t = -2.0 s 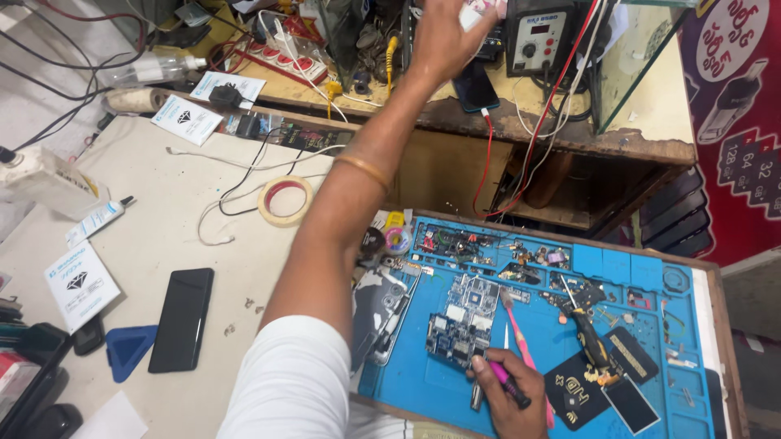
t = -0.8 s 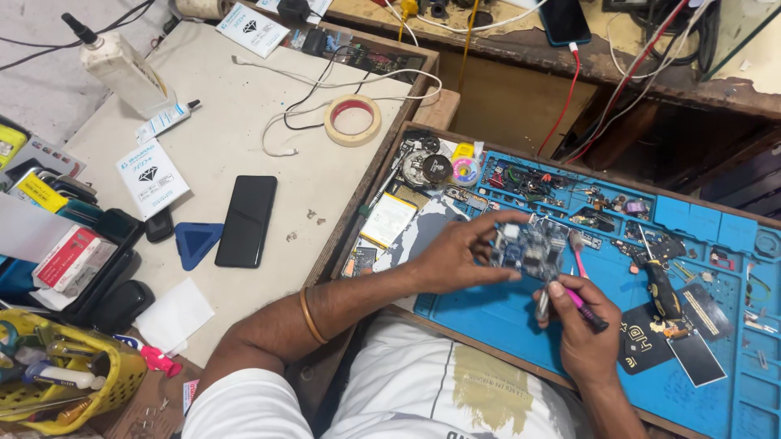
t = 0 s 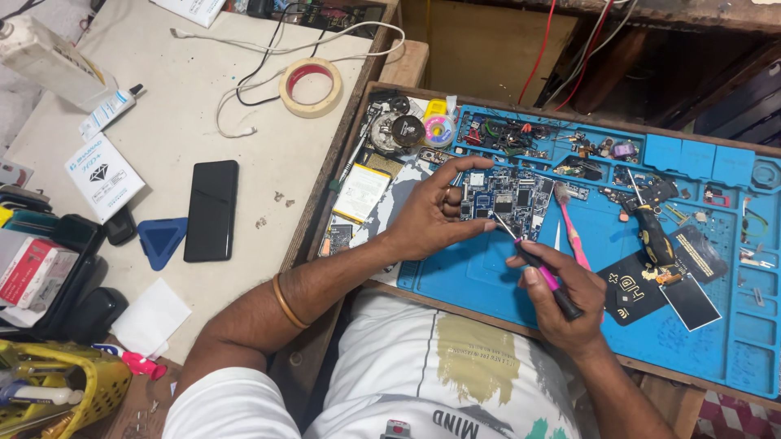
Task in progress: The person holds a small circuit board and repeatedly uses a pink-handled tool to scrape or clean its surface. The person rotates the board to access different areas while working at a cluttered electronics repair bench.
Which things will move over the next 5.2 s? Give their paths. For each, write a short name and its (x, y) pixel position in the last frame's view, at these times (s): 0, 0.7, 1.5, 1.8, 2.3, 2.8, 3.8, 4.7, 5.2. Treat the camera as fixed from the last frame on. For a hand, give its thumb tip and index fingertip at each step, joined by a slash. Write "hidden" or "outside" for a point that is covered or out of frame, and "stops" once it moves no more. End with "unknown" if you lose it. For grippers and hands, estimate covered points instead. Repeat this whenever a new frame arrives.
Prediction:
small blue circuit board with metal connector: (503, 200) (504, 202) (504, 215) (505, 217) (509, 218) (506, 205) (507, 204) (501, 196) (502, 200)
pink-handled tool with black end: (545, 274) (564, 272) (577, 269) (584, 269) (587, 267) (537, 279) (533, 279) (558, 276) (555, 275)
left hand: (488, 229)/(491, 162) (486, 232)/(492, 166) (487, 235)/(508, 187) (489, 239)/(511, 192) (489, 240)/(514, 194) (491, 232)/(496, 165) (496, 233)/(499, 165) (479, 229)/(490, 163) (482, 228)/(488, 166)
right hand: (529, 270)/(528, 244) (550, 262)/(546, 238) (562, 259)/(555, 241) (568, 257)/(557, 242) (576, 253)/(560, 240) (521, 270)/(527, 246) (513, 267)/(519, 242) (541, 268)/(541, 244) (537, 264)/(538, 242)

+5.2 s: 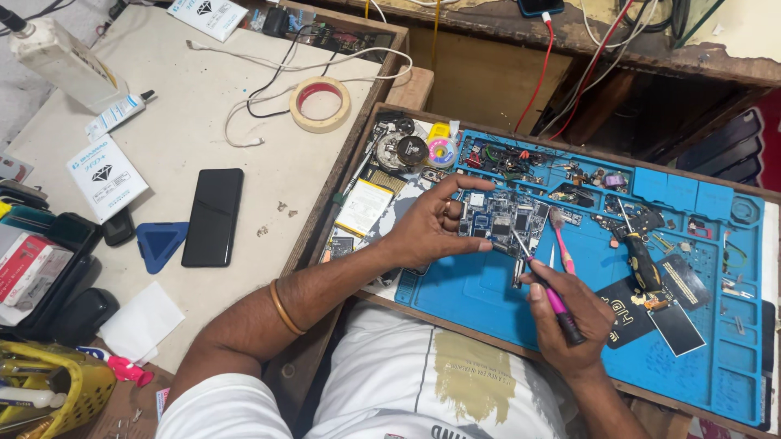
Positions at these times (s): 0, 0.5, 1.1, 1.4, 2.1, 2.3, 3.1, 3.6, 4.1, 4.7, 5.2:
small blue circuit board with metal connector: (503, 222) (506, 230) (504, 231) (508, 232) (506, 221) (503, 218) (509, 234) (508, 235) (494, 210) (510, 242) (508, 245)
pink-handled tool with black end: (552, 296) (563, 302) (579, 290) (544, 303) (544, 305) (565, 296) (560, 304) (573, 296) (595, 278) (559, 280) (561, 280)
left hand: (482, 248)/(490, 189) (491, 251)/(506, 203) (489, 254)/(505, 205) (496, 258)/(508, 200) (489, 248)/(496, 186) (484, 248)/(495, 185) (493, 254)/(511, 210) (492, 259)/(513, 212) (478, 236)/(483, 171) (492, 274)/(511, 212) (496, 256)/(503, 223)
right hand: (535, 285)/(536, 264) (548, 289)/(546, 267) (563, 280)/(558, 259) (528, 293)/(531, 270) (526, 293)/(526, 270) (546, 286)/(542, 264) (540, 288)/(540, 266) (560, 287)/(550, 267) (585, 273)/(580, 252) (540, 275)/(534, 261) (542, 275)/(536, 262)

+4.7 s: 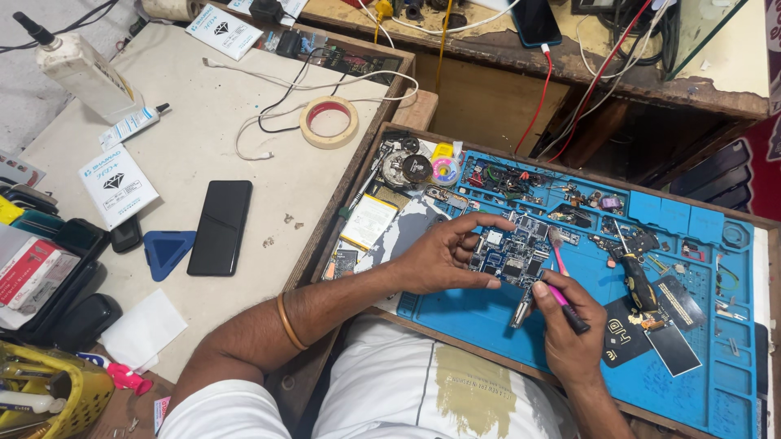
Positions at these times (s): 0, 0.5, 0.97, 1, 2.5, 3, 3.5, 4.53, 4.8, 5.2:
small blue circuit board with metal connector: (510, 257) (509, 261) (495, 231) stops
pink-handled tool with black end: (558, 295) (560, 296) (573, 318) (569, 318) (543, 310) (540, 314) (546, 313) stops
left hand: (493, 288)/(512, 228) (497, 271)/(504, 239) (486, 234)/(489, 219) (487, 235)/(489, 219) (489, 239)/(487, 222) (491, 240)/(488, 224) (490, 241)/(491, 222) (490, 241)/(493, 222) stops
right hand: (539, 290)/(533, 276) (541, 290)/(536, 277) (561, 302)/(567, 276) (555, 302)/(561, 276) (526, 304)/(525, 279) (521, 307)/(520, 282) (529, 306)/(526, 281) stops

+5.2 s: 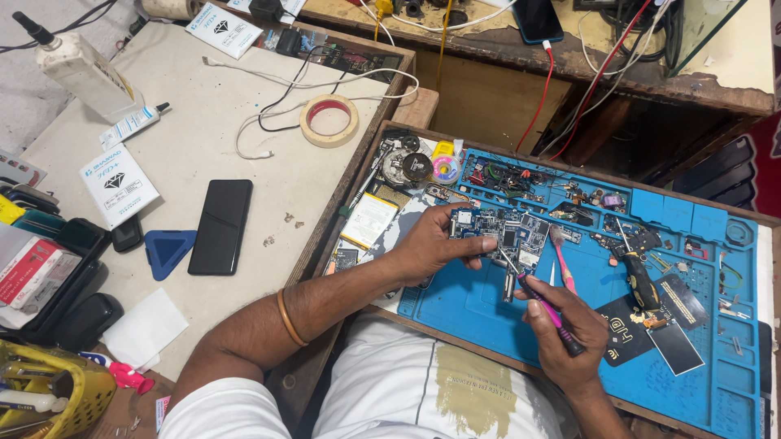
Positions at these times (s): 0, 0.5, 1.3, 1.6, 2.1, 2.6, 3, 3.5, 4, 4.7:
small blue circuit board with metal connector: (498, 234) (501, 244) (498, 248) (497, 243) (506, 243) (508, 249) (511, 247) (505, 232) (513, 252) (515, 267)
pink-handled tool with black end: (549, 311) (555, 311) (558, 314) (565, 310) (544, 314) (527, 319) (524, 318) (574, 303) (566, 296) (574, 302)
left hand: (491, 245)/(496, 227) (494, 259)/(499, 241) (496, 265)/(494, 251) (491, 261)/(493, 246) (490, 237)/(508, 246) (493, 240)/(511, 253) (492, 235)/(504, 250) (485, 216)/(493, 220) (503, 260)/(515, 243) (499, 295)/(521, 232)
right hand: (533, 303)/(533, 279) (538, 302)/(537, 278) (542, 305)/(537, 281) (550, 300)/(545, 278) (528, 305)/(531, 281) (513, 308)/(516, 284) (512, 308)/(512, 286) (557, 292)/(555, 273) (549, 286)/(537, 275) (557, 285)/(540, 281)

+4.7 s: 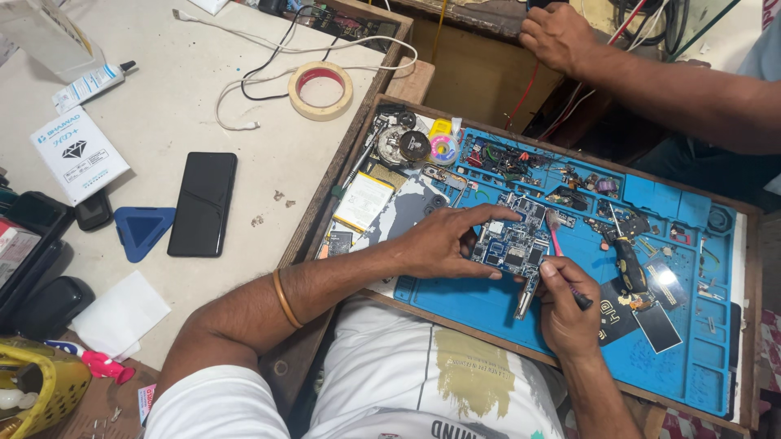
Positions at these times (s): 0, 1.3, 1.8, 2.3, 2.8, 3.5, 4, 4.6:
small blue circuit board with metal connector: (510, 250) (510, 249) (507, 227) (507, 227) (506, 229) stops
pink-handled tool with black end: (565, 284) (557, 284) (562, 283) (563, 277) (578, 267) (570, 273) (574, 270) (562, 266)
left hand: (496, 279)/(520, 215) (495, 280)/(515, 218) (497, 261)/(508, 196) (497, 261)/(507, 196) (496, 261)/(507, 196) (496, 262)/(509, 198) stops
right hand: (549, 268)/(532, 263) (542, 269)/(525, 265) (544, 268)/(525, 263) (547, 266)/(536, 254) (554, 273)/(566, 244) (547, 274)/(555, 252) (547, 270)/(560, 246) (540, 266)/(549, 241)

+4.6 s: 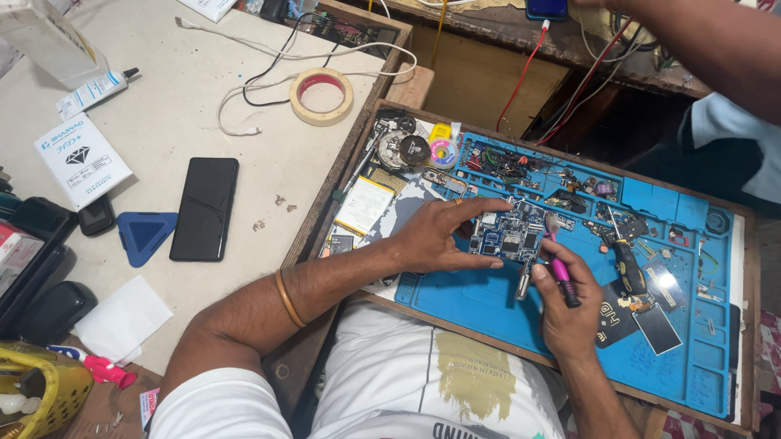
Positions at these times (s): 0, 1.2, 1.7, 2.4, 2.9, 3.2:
left hand: (495, 268)/(510, 204) (497, 271)/(511, 210) (499, 279)/(514, 213) (494, 243)/(499, 194) (495, 244)/(499, 210) (494, 251)/(490, 232)
right hand: (538, 269)/(546, 243) (533, 273)/(522, 264) (535, 273)/(526, 271) stops

